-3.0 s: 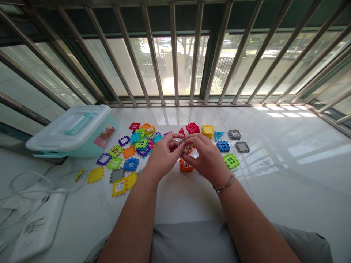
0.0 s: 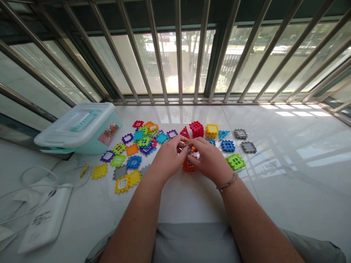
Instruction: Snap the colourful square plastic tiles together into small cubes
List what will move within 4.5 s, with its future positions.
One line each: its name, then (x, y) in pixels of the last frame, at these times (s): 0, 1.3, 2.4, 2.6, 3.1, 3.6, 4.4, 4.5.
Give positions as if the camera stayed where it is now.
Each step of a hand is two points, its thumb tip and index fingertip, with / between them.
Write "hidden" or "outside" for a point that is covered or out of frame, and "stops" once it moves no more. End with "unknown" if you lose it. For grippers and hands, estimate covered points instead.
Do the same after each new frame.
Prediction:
grey square tile with white window insert: (186, 145) (186, 146) (188, 141) (188, 141) stops
left hand: (190, 148)/(189, 143) (190, 148)/(190, 142) (188, 138)/(185, 134) (189, 138)/(185, 134) (191, 140)/(186, 134) stops
right hand: (189, 154)/(188, 151) (189, 153)/(188, 150) (185, 151)/(188, 137) (186, 150)/(189, 138) (188, 149)/(189, 141) (188, 149)/(188, 144) stops

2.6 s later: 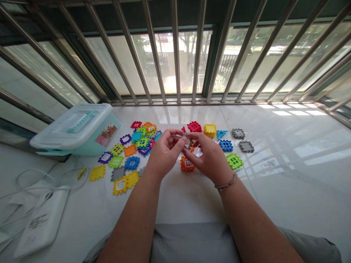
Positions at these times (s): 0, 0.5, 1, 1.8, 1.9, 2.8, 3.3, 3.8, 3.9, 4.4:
left hand: (187, 138)/(183, 134) (188, 140)/(184, 134) (188, 141)/(184, 136) (190, 141)/(185, 136) (189, 141)/(184, 136) (189, 142)/(184, 136) (189, 142)/(185, 136) (188, 143)/(184, 137) (189, 143)/(185, 137) (190, 144)/(185, 141)
right hand: (184, 150)/(186, 138) (185, 150)/(186, 142) (185, 150)/(186, 145) (186, 150)/(186, 145) (186, 150)/(186, 145) (185, 151)/(185, 145) (185, 151)/(186, 143) (185, 151)/(185, 146) stops

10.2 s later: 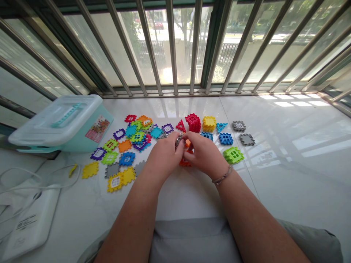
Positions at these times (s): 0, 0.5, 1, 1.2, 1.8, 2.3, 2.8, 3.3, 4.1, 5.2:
grey square tile with white window insert: (179, 139) (179, 139) (179, 139) (179, 139) (180, 140) (180, 136) (181, 132) (180, 131) (174, 134) (178, 135)
left hand: (182, 142)/(183, 143) (182, 141)/(184, 141) (182, 142)/(183, 142) (182, 142)/(183, 142) (181, 144)/(181, 147) (185, 139)/(185, 137) (182, 132)/(180, 131) (180, 129)/(178, 129) (177, 126)/(179, 132) (186, 133)/(182, 138)
right hand: (184, 149)/(182, 144) (185, 148)/(183, 144) (185, 149)/(183, 144) (185, 148)/(183, 145) (184, 151)/(182, 148) (185, 146)/(183, 142) (182, 143)/(184, 133) (181, 143)/(186, 125) (175, 148)/(181, 127) (181, 145)/(181, 125)

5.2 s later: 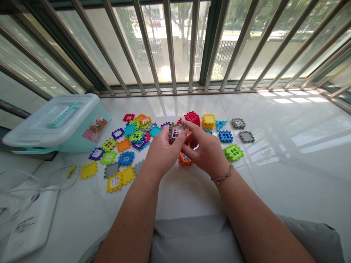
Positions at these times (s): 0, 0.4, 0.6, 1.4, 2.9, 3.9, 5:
left hand: (185, 131)/(182, 136) (184, 135)/(178, 140) (185, 135)/(179, 141) (178, 127)/(174, 141) (181, 132)/(177, 140) (184, 140)/(176, 142) (181, 133)/(177, 142)

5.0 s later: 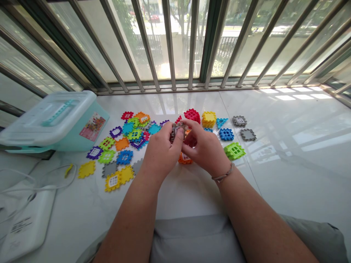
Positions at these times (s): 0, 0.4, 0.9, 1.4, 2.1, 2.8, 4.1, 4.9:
grey square tile with white window insert: (177, 131) (179, 131) (180, 131) (184, 133) (182, 127) (182, 127) (249, 115) (241, 120)
left hand: (181, 131)/(176, 140) (184, 132)/(180, 137) (184, 133)/(182, 134) (187, 138)/(182, 144) (184, 126)/(181, 127) (179, 122)/(179, 129) (175, 124)/(170, 126) (172, 124)/(170, 129)
right hand: (181, 142)/(180, 124) (182, 139)/(184, 123) (183, 138)/(184, 123) (187, 140)/(185, 127) (180, 137)/(186, 119) (183, 138)/(185, 115) (236, 113)/(242, 109) (237, 121)/(244, 118)

